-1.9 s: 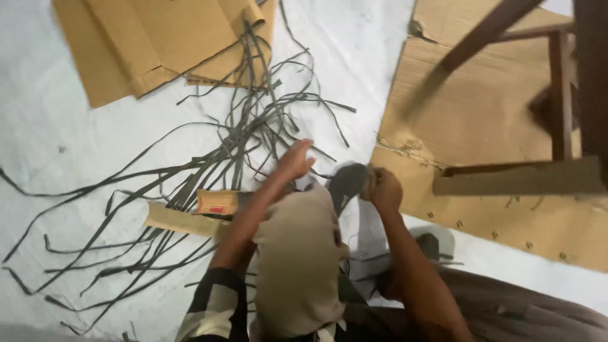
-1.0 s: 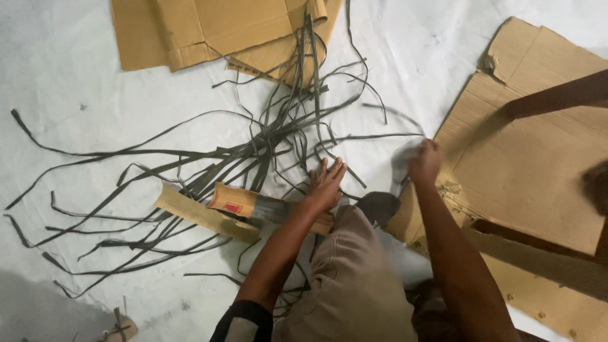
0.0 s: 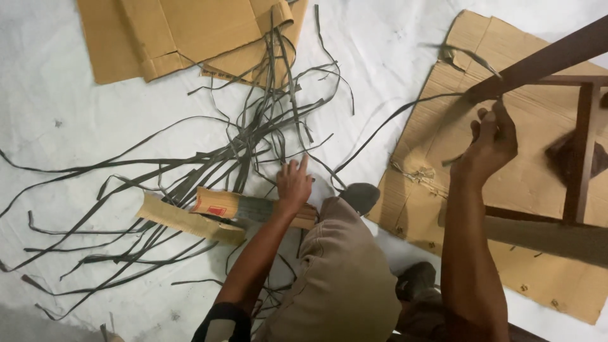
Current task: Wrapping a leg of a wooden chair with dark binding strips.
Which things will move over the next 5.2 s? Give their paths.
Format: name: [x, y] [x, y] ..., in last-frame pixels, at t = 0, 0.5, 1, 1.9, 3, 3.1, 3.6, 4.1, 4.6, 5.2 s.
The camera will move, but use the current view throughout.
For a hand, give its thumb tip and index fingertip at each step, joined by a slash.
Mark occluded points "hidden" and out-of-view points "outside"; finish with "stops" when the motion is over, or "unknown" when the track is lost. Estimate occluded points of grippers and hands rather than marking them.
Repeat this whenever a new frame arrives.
small bunch of dark binding strips: [475, 92] [359, 129] [344, 161] [304, 146] [312, 120] [344, 108] [385, 81] [357, 95] [403, 129] [394, 187]
left hand: [310, 176]/[304, 154] [347, 135]/[307, 110] [344, 151]/[337, 137] [252, 182]/[234, 170] [285, 185]/[277, 178] [291, 186]/[281, 177] [312, 179]/[306, 152] [313, 186]/[308, 152] [318, 180]/[313, 148] [308, 163]/[313, 146]
right hand: [492, 117]/[495, 104] [376, 143]/[374, 135] [364, 163]/[360, 156] [306, 167]/[302, 148] [315, 129]/[312, 131] [348, 116]/[344, 115] [381, 91]/[378, 85] [356, 106]/[359, 109] [399, 141]/[398, 143] [396, 208]/[401, 204]

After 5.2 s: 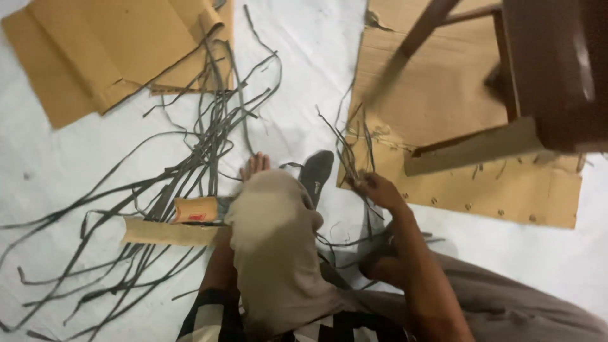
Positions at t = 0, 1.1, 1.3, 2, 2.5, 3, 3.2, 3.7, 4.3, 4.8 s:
small bunch of dark binding strips: [353, 166] [354, 149] stops
dark binding strip: hidden [502, 183] [500, 200] [509, 202] [530, 184] [516, 189] [542, 197] [496, 161] [505, 175] [501, 179]
left hand: [274, 170]/[274, 152] [491, 183]/[491, 178] [476, 188]/[460, 191] [505, 202]/[482, 140] [515, 195]/[477, 177] [479, 189]/[483, 159] [486, 189]/[483, 158] [481, 189]/[494, 136] [499, 167]/[501, 165] [509, 181]/[506, 178]
right hand: [362, 185]/[366, 179] [524, 193]/[509, 189] [534, 224]/[521, 223] [534, 217]/[528, 216] [557, 187]/[546, 182] [498, 192]/[506, 193] [508, 189]/[531, 196] [493, 184]/[508, 184] [493, 175]/[508, 179] [491, 180]/[502, 184]

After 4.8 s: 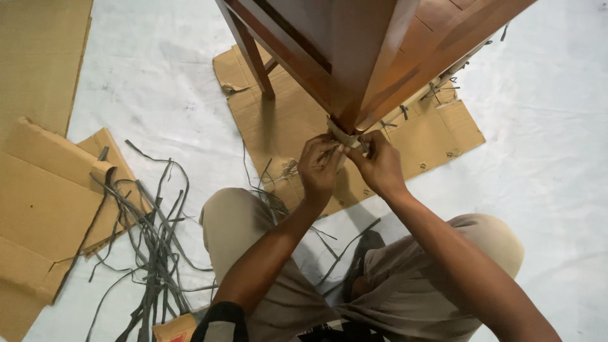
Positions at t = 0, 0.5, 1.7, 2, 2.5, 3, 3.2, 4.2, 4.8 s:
left hand: [343, 146]/[339, 145] [346, 147]/[343, 148] [343, 164]/[347, 160] [345, 166]/[346, 162] [337, 167]/[341, 163] [338, 156]/[338, 154] [340, 155]/[338, 154] [339, 147]/[339, 145] [342, 160]/[341, 157]
right hand: [344, 150]/[361, 145] [348, 145]/[358, 144] [349, 149]/[349, 162] [339, 151]/[343, 157] [348, 155]/[348, 161] [349, 160]/[351, 165] [350, 159]/[352, 161] [349, 150]/[348, 148] [352, 158]/[351, 155]

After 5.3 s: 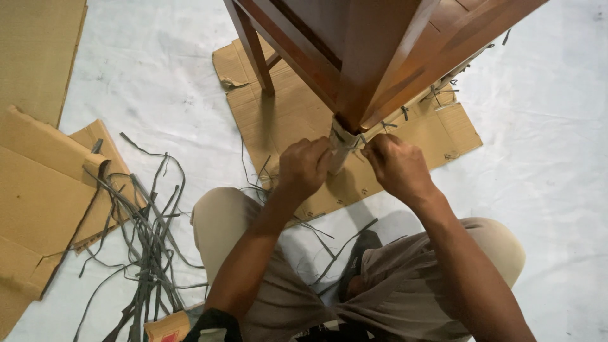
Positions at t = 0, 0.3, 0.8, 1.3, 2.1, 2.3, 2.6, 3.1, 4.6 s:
left hand: [329, 152]/[329, 151] [323, 143]/[324, 139] [323, 151]/[334, 143] [334, 164]/[344, 155] [320, 136]/[339, 140] [342, 148]/[344, 150] [345, 154]/[346, 151] [341, 146]/[344, 151] [336, 154]/[342, 149]
right hand: [365, 152]/[372, 152] [373, 146]/[379, 143] [369, 151]/[368, 153] [357, 152]/[353, 145] [349, 150]/[346, 145] [348, 154]/[346, 148] [347, 157]/[346, 153] [350, 152]/[352, 151] [347, 159]/[346, 151]

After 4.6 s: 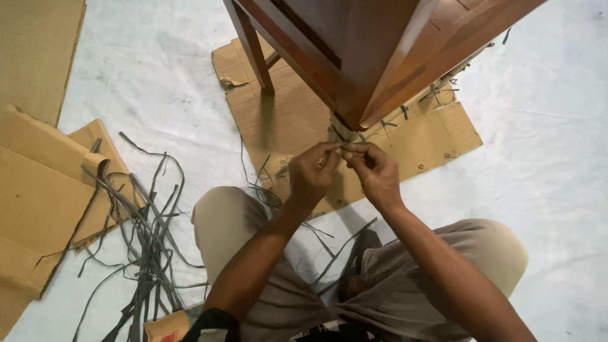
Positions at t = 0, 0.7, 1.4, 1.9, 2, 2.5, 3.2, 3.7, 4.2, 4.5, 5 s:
dark binding strip: hidden hidden hidden [296, 215] [296, 215] [299, 214] [324, 187] [345, 175] [389, 124] [369, 123] [344, 128]
left hand: [336, 152]/[342, 147] [331, 140]/[336, 135] [317, 146]/[320, 137] [289, 183]/[289, 181] [290, 199]/[293, 195] [298, 207]/[297, 203] [319, 192]/[322, 184] [326, 209]/[321, 205] [324, 194]/[322, 185] [319, 142]/[320, 112] [328, 129]/[330, 124]
right hand: [347, 157]/[346, 149] [355, 167]/[354, 167] [351, 179]/[352, 179] [340, 195]/[338, 189] [340, 195]/[337, 190] [339, 196]/[337, 188] [344, 189]/[349, 194] [348, 172]/[347, 179] [393, 133]/[392, 134] [370, 135]/[365, 127] [363, 134]/[362, 134]

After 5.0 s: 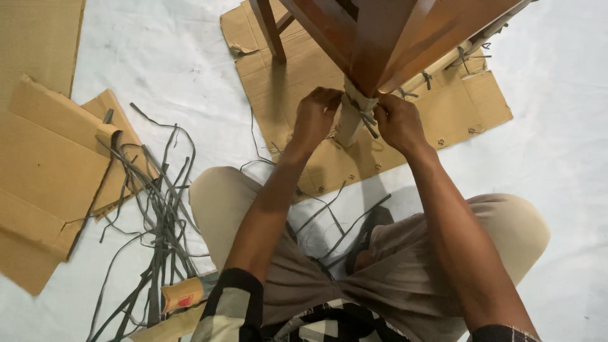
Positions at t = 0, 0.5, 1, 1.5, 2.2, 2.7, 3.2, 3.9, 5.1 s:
dark binding strip: [357, 101] [334, 108] [337, 112] [336, 107] [349, 133] [346, 130] [344, 120] [342, 119] [343, 115]
left hand: [340, 101]/[342, 96] [328, 124]/[327, 123] [333, 125]/[336, 121] [333, 121]/[333, 117] [350, 135]/[351, 133] [350, 133]/[349, 134] [345, 136]/[346, 136] [346, 139]/[346, 135] [330, 114]/[342, 115]
right hand: [378, 108]/[376, 107] [383, 111]/[380, 116] [375, 131]/[367, 131] [367, 130]/[363, 131] [362, 131]/[358, 132] [347, 145]/[346, 152] [359, 122]/[366, 117] [343, 122]/[351, 123] [353, 124]/[354, 123]

